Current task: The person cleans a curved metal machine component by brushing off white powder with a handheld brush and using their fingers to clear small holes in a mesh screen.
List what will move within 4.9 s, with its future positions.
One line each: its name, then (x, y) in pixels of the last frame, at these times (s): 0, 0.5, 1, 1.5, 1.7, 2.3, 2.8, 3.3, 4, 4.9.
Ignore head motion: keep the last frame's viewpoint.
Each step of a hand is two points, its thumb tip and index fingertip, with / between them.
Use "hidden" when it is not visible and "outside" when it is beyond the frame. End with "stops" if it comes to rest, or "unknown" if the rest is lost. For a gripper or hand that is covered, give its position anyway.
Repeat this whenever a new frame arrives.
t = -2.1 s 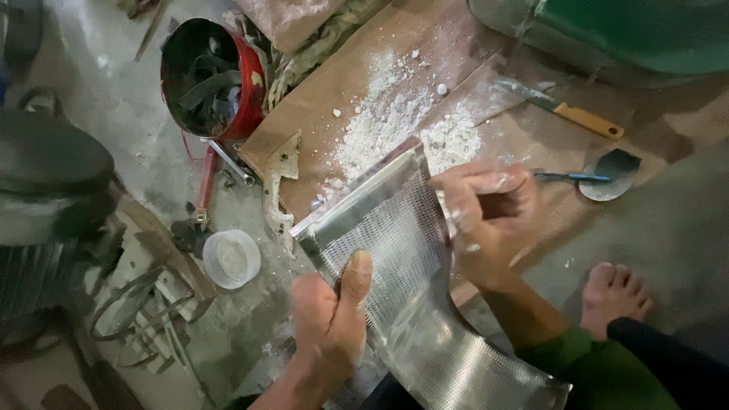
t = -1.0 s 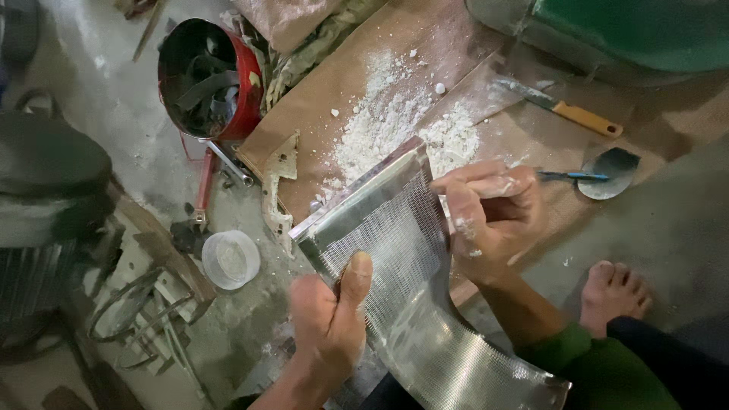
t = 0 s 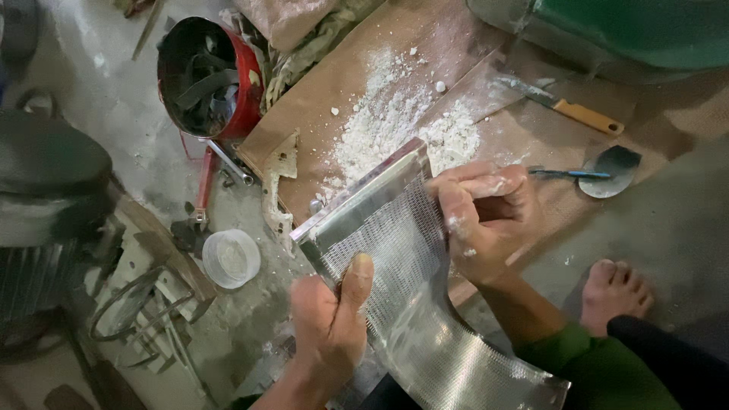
curved metal mesh screen: (412, 290) (409, 283) (397, 292) (375, 292) stops
left hand: (367, 261)/(338, 327) (353, 240)/(343, 297) (299, 254)/(306, 285) (293, 248)/(312, 236) (303, 242)/(331, 261) (305, 241)/(337, 270) (305, 241)/(338, 270) (309, 241)/(339, 274) (305, 239)/(329, 286) (308, 234)/(329, 283)
right hand: (454, 181)/(472, 198) (483, 174)/(504, 185) (425, 259)/(445, 256) (389, 257)/(413, 251) (382, 255)/(408, 252) (386, 253)/(410, 252) (384, 255)/(402, 252) (379, 256)/(405, 255) (391, 247)/(414, 246) (383, 251)/(411, 251)

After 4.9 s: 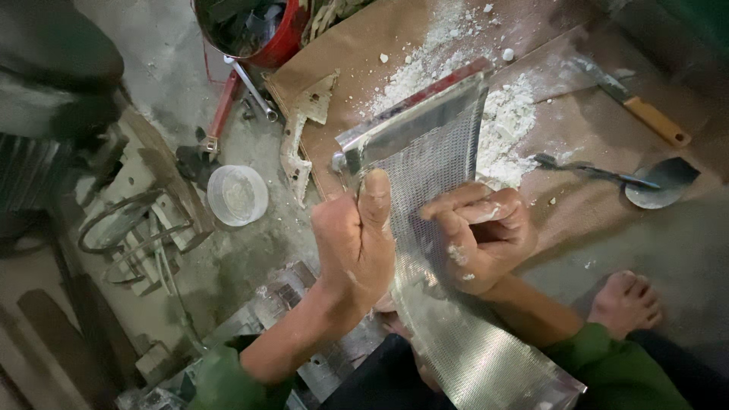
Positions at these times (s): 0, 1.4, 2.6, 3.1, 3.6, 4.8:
left hand: (371, 174)/(378, 235) (376, 176)/(378, 242) (381, 177)/(381, 242) (378, 181)/(384, 239) (383, 182)/(386, 245) (390, 187)/(395, 247)
right hand: (438, 212)/(472, 218) (444, 209)/(482, 211) (447, 202)/(474, 209) (445, 202)/(474, 207) (444, 205)/(475, 208) (458, 184)/(488, 196)

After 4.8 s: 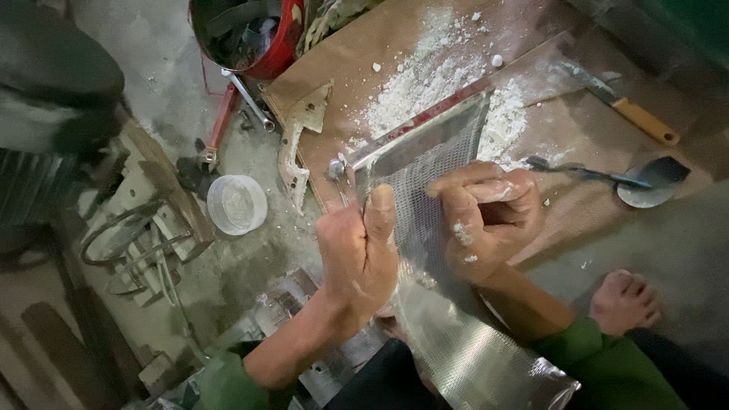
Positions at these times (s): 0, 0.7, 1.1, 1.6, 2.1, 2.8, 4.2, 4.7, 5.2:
right hand: (446, 188)/(475, 199) (448, 185)/(481, 198) (449, 175)/(478, 195) (448, 181)/(475, 200) (442, 184)/(467, 198) (453, 176)/(481, 193) (434, 186)/(463, 196) (459, 170)/(488, 193) (469, 159)/(490, 181)

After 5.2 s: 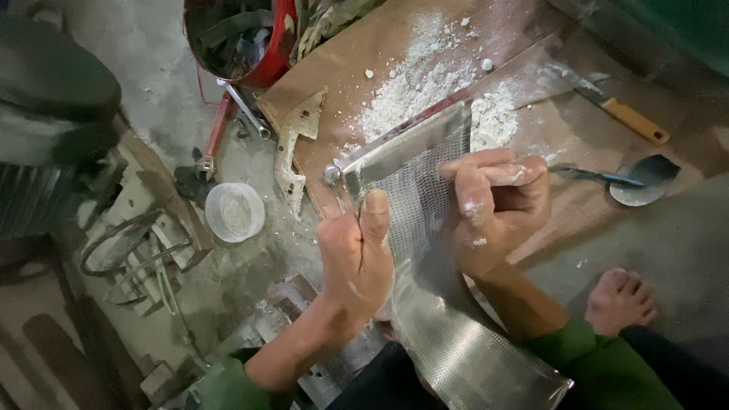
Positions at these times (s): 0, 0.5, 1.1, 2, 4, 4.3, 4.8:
curved metal mesh screen: (425, 268) (427, 267) (428, 268) (421, 238) (546, 148) (530, 200) (464, 178)
left hand: (372, 195)/(381, 247) (371, 194)/(382, 250) (374, 201)/(384, 249) (311, 153)/(284, 141) (640, 14)/(580, 52) (420, 119)/(408, 143) (391, 283)/(379, 214)
right hand: (455, 163)/(477, 184) (458, 157)/(470, 179) (471, 148)/(487, 168) (461, 129)/(467, 155) (473, 199)/(472, 204) (513, 172)/(509, 159) (468, 149)/(477, 146)

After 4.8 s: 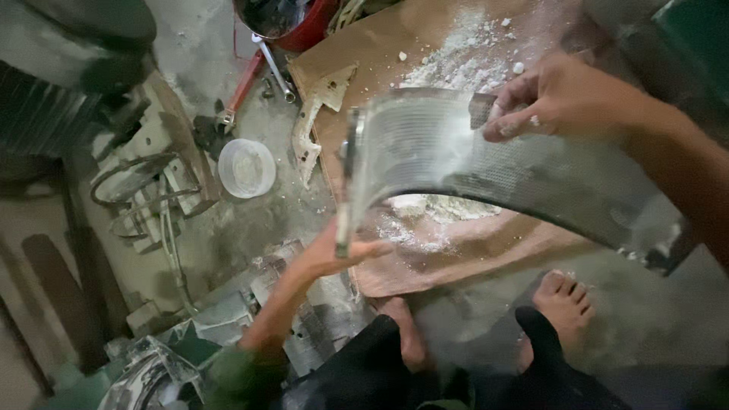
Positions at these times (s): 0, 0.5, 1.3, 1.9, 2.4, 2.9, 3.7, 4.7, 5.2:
curved metal mesh screen: (478, 165) (402, 196) (416, 191) (387, 215) (417, 272) (423, 262) (440, 287) (536, 200) (426, 250)
left hand: (392, 249)/(390, 188) (317, 158)/(327, 191) (334, 128)/(330, 181) (340, 217)/(333, 255) (368, 252)/(349, 297) (381, 262)/(361, 298) (393, 265)/(374, 287) (508, 157)/(449, 195) (366, 224)/(323, 278)
right hand: (488, 138)/(497, 137) (409, 149)/(423, 150) (502, 155)/(500, 167) (393, 167)/(400, 164) (399, 221)/(407, 221) (492, 226)/(485, 227) (487, 228)/(498, 239) (634, 219)/(671, 197) (452, 225)/(453, 246)

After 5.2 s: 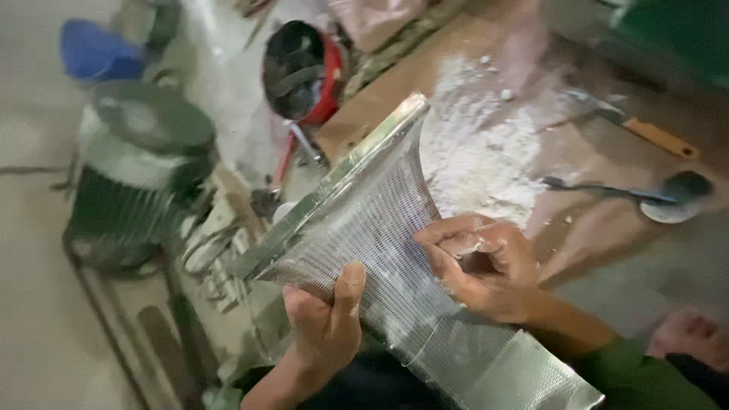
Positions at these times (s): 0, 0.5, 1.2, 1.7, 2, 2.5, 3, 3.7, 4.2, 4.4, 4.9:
curved metal mesh screen: (410, 279) (389, 311) (376, 287) (417, 265) (416, 267) (420, 281) (421, 277) (421, 287) (422, 274) (424, 274) (429, 280)
left hand: (356, 265)/(329, 313) (331, 301)/(306, 329) (321, 278)/(297, 332) (372, 262)/(356, 306) (371, 251)/(362, 301) (376, 271)/(368, 319) (375, 266)/(365, 314) (381, 274)/(350, 321) (378, 268)/(356, 318) (383, 266)/(354, 320) (390, 273)/(372, 311)
right hand: (428, 254)/(435, 272) (404, 266)/(430, 270) (390, 243)/(412, 240) (453, 231)/(469, 234) (449, 220)/(455, 240) (446, 235)/(466, 239) (449, 217)/(480, 234) (455, 223)/(481, 242) (463, 234)/(485, 240) (465, 225)/(502, 233) (463, 238)/(478, 241)

